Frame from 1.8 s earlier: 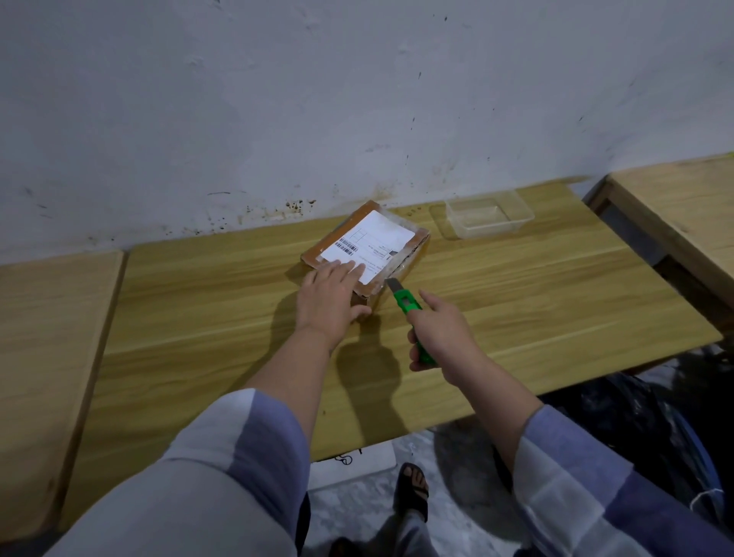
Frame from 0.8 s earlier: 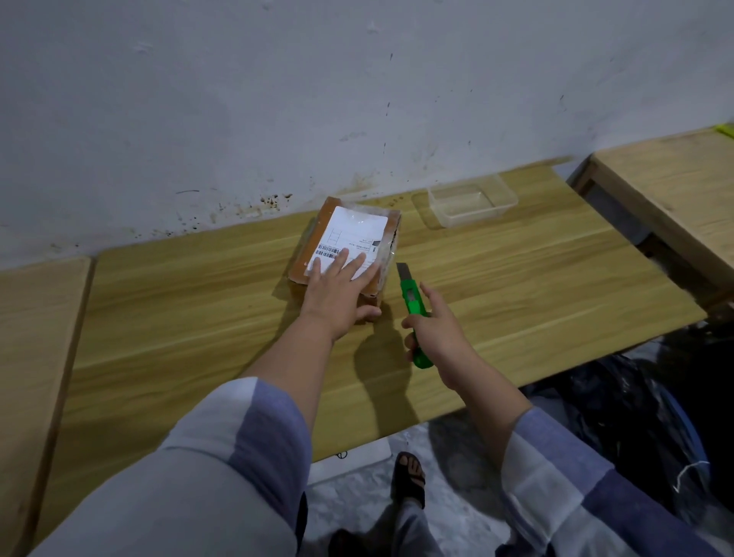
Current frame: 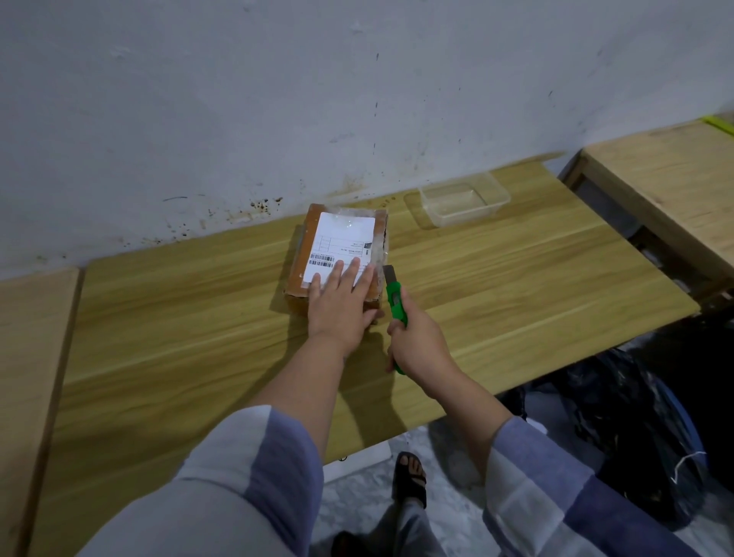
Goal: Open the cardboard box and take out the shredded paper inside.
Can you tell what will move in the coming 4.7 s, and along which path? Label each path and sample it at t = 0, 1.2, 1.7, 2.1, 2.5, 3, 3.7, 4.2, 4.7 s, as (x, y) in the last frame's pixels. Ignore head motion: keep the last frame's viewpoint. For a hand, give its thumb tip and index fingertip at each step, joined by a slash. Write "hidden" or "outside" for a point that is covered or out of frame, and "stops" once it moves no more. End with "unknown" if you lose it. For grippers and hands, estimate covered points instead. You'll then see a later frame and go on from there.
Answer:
cardboard box with white label: (339, 253) (337, 260) (337, 260) (341, 259) (338, 259) (338, 254) (338, 258) (323, 260) (309, 277)
green utility knife: (397, 312) (394, 299) (385, 281) (386, 291) (433, 320) (445, 274) (398, 221) (404, 236) (404, 236)
left hand: (378, 303)/(368, 258) (374, 300)/(365, 259) (366, 304)/(366, 260) (358, 299)/(367, 259) (379, 300)/(368, 262) (390, 293)/(362, 259) (389, 265)/(355, 234) (365, 277)/(347, 235) (298, 315)/(250, 269)
right hand: (396, 321)/(404, 281) (394, 315)/(396, 271) (390, 314)/(394, 270) (394, 326)/(391, 282) (427, 298)/(425, 305) (444, 273)/(430, 262) (400, 228)/(400, 220) (364, 216)/(358, 212) (360, 273)/(364, 265)

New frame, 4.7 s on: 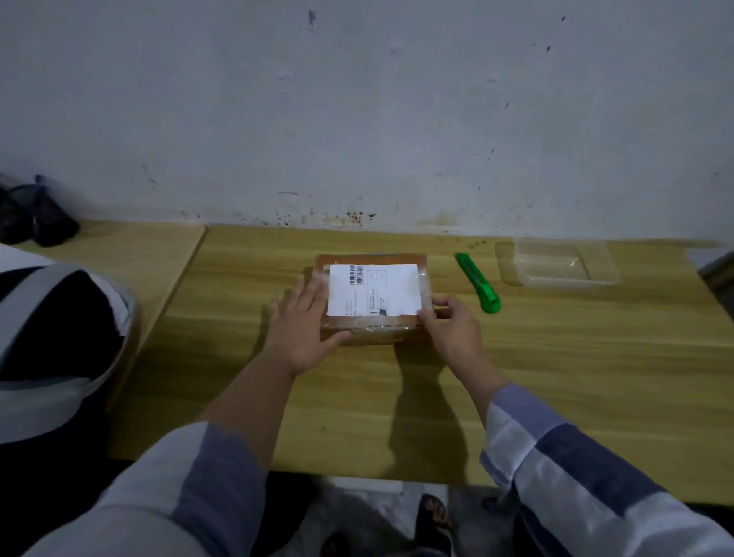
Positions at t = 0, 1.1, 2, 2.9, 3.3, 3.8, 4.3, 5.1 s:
cardboard box with white label: (373, 296) (365, 318) (362, 326) (372, 293) stops
bunch of white shredded paper: hidden hidden (370, 315) (370, 315) (370, 315) (372, 316) (372, 320) (433, 260)
left hand: (350, 329)/(324, 273) (328, 353)/(309, 303) (329, 335)/(294, 287) (339, 247)/(336, 214) (343, 255)/(340, 230) (366, 343)/(368, 276) (357, 344)/(370, 284) (416, 270)/(433, 217)
right hand: (421, 309)/(428, 302) (394, 350)/(394, 337) (402, 282)/(399, 280) (410, 246)/(410, 221) (409, 255)/(406, 237) (380, 342)/(373, 277) (386, 340)/(373, 284) (445, 295)/(442, 223)

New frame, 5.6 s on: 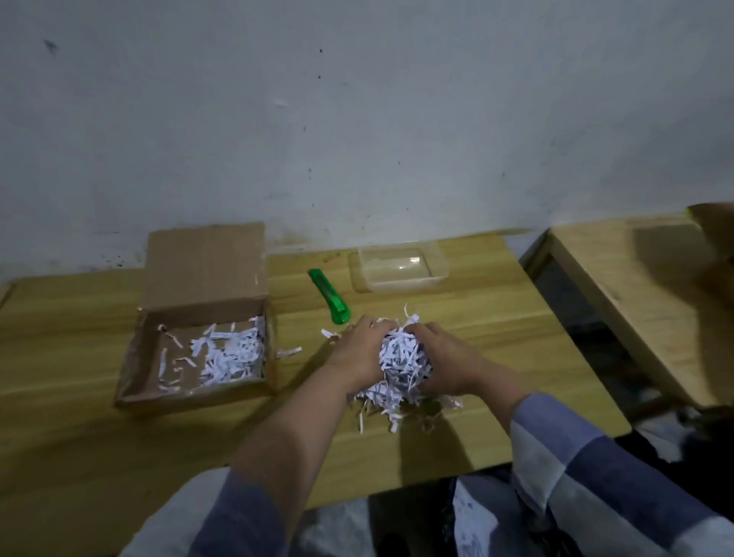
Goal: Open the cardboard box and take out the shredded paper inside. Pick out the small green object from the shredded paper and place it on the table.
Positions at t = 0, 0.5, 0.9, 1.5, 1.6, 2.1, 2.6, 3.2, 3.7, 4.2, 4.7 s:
bunch of white shredded paper: (399, 363) (404, 370) (395, 370) (385, 367) stops
small mint-green object with brown piece: hidden hidden (390, 376) (383, 364) (382, 363) (389, 356) (402, 350) (424, 317) (418, 329) (475, 279) (458, 295)
left hand: (385, 369)/(397, 320) (398, 368)/(403, 352) (363, 374)/(361, 354) (365, 364)/(365, 335) (364, 365)/(364, 336) (367, 354)/(364, 335) (367, 352)/(366, 335) (374, 356)/(370, 331) (394, 335)/(403, 321) (428, 384)/(417, 336) (427, 385)/(416, 336)
right hand: (412, 391)/(405, 332) (427, 350)/(407, 346) (445, 356)/(437, 349) (377, 365)/(391, 342) (377, 363)/(394, 340) (394, 360)/(395, 349) (400, 362)/(412, 352) (415, 324)/(426, 311) (425, 334)/(420, 326) (491, 272)/(479, 271) (480, 284)/(478, 281)

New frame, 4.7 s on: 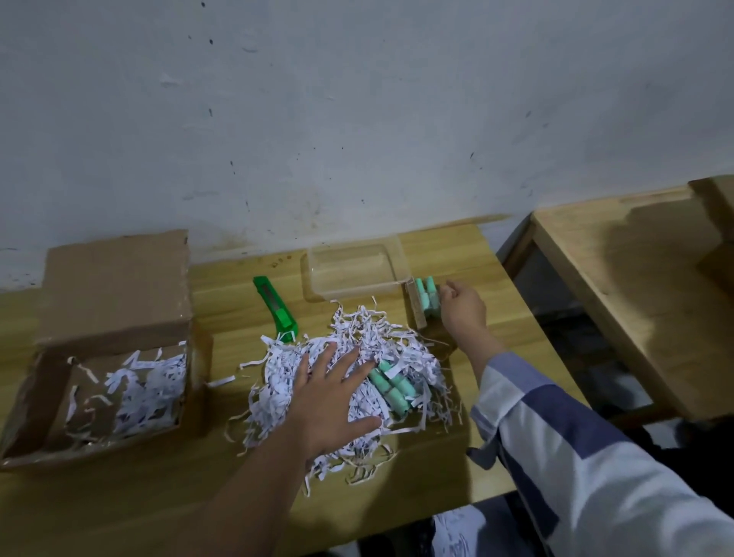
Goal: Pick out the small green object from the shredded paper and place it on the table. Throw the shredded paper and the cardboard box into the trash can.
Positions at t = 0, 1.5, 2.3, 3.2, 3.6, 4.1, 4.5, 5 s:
bunch of white shredded paper: (346, 385) (346, 385) (346, 385) (346, 371) (357, 363) (498, 398) (541, 498) (458, 533)
small mint-green object: (395, 388) (429, 306) (436, 297) (451, 303) stops
left hand: (382, 413)/(372, 352) (393, 342)/(402, 338) (401, 375)/(397, 332) (329, 400)/(326, 330) (326, 405)/(338, 346) (487, 471)/(469, 415) outside/(535, 500) outside/(488, 524)
right hand: (447, 286)/(446, 282) (425, 315)/(423, 296) (426, 304)/(430, 293) (356, 388)/(351, 338) (373, 390)/(375, 344) (544, 478)/(553, 440) outside/(627, 545) outside/(535, 548)

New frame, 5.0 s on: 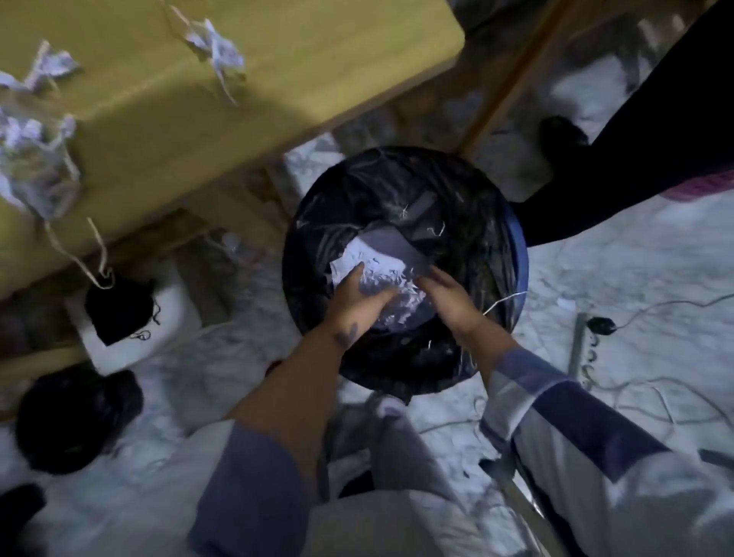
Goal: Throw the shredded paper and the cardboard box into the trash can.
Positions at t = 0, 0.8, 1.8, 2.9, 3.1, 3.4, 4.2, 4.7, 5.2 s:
small bunch of white paper scraps: (123, 129) (123, 129) (68, 98) (230, 101) (225, 114) (253, 132) (410, 267) hidden hidden
left hand: (396, 282)/(362, 259) (181, 128)/(193, 85) outside outside (6, 53)/outside (25, 53)/outside (43, 71)/outside (47, 70)/outside (67, 80)/(42, 11)
right hand: (412, 280)/(422, 269) (293, 97)/(285, 74) outside (41, 59)/outside (39, 93)/(71, 19) (103, 70)/(139, 77) (363, 215)/(389, 210) (399, 233)/(427, 222) (366, 147)/(357, 151)

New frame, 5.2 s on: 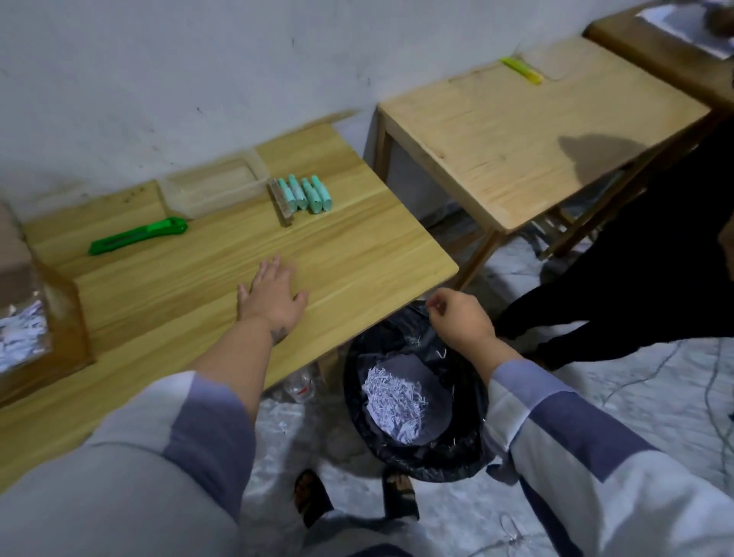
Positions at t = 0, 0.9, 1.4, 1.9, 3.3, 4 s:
cardboard box with white label: (32, 322) (32, 322) (34, 299) (15, 292) (377, 300) (489, 382)
left hand: (304, 288)/(289, 263) outside outside outside (337, 346)/(300, 305) (462, 402)/(441, 367)
right hand: (433, 306)/(427, 307) (112, 299)/(106, 303) (1, 225)/(32, 195) outside/(12, 211) (440, 310)/(440, 274) (546, 398)/(543, 370)

